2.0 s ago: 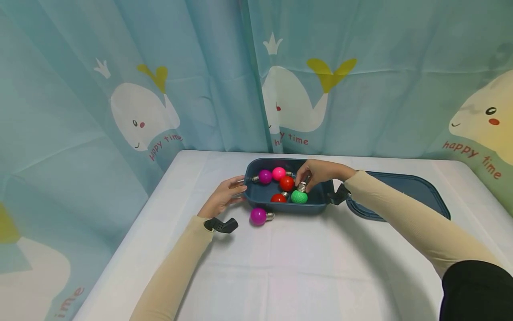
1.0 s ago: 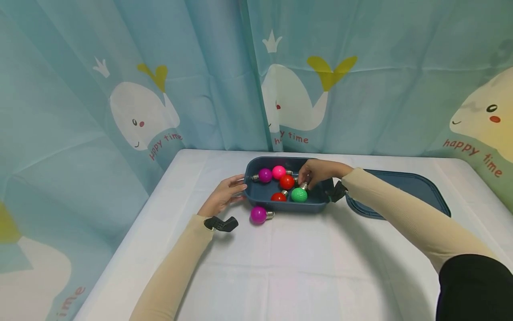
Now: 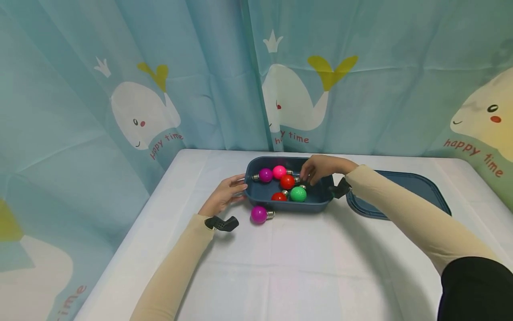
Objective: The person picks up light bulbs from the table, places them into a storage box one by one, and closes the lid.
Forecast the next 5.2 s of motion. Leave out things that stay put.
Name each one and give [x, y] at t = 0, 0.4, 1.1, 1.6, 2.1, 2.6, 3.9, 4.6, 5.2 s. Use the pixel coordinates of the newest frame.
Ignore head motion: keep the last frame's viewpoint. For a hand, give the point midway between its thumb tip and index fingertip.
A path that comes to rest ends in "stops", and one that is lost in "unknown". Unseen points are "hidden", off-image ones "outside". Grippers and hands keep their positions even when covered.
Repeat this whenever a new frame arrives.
purple light bulb: [261, 215] [261, 215] [261, 215] [261, 215] [261, 215] [261, 215] [257, 217] [260, 221] [268, 233]
right hand: [307, 183] [310, 175] [313, 175] [301, 190] [282, 208] [274, 219] [265, 220] [266, 221] [273, 232]

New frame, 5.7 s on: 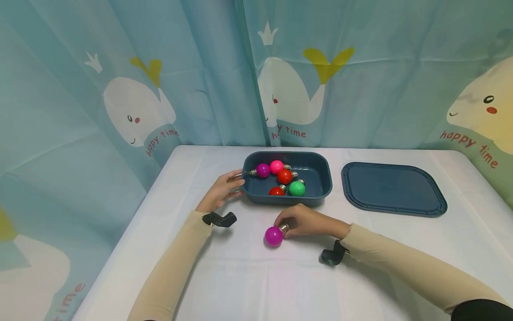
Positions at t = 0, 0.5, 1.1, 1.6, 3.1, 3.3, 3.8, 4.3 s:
purple light bulb: [275, 235] [291, 240] [311, 227] [313, 204] [262, 178] [258, 181] [257, 186] [259, 189]
right hand: [279, 234] [294, 236] [314, 223] [316, 199] [264, 174] [261, 176] [258, 182] [261, 184]

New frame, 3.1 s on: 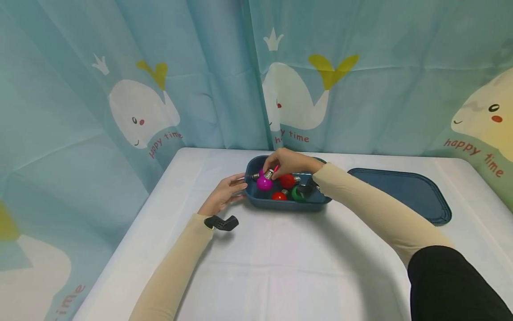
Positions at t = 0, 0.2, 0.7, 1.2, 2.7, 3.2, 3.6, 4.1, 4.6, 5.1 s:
purple light bulb: [265, 182] [261, 184] [259, 190] [261, 192] [258, 188] stops
left hand: [246, 180] [246, 180] [246, 179] [246, 179] [246, 179] [245, 174] [256, 164] [303, 165] [344, 174] [367, 183]
right hand: [267, 178] [264, 180] [261, 185] [264, 188] [278, 177] [301, 174] [325, 170] [367, 167] [412, 169] [435, 176]

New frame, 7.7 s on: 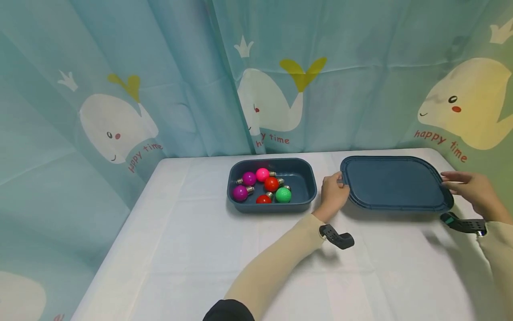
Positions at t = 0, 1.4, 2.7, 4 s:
dark blue box lid: [394, 183] [364, 146] [284, 143] hidden
left hand: [344, 178] [302, 144] [234, 143] unknown
right hand: [439, 179] [418, 141] [333, 135] unknown

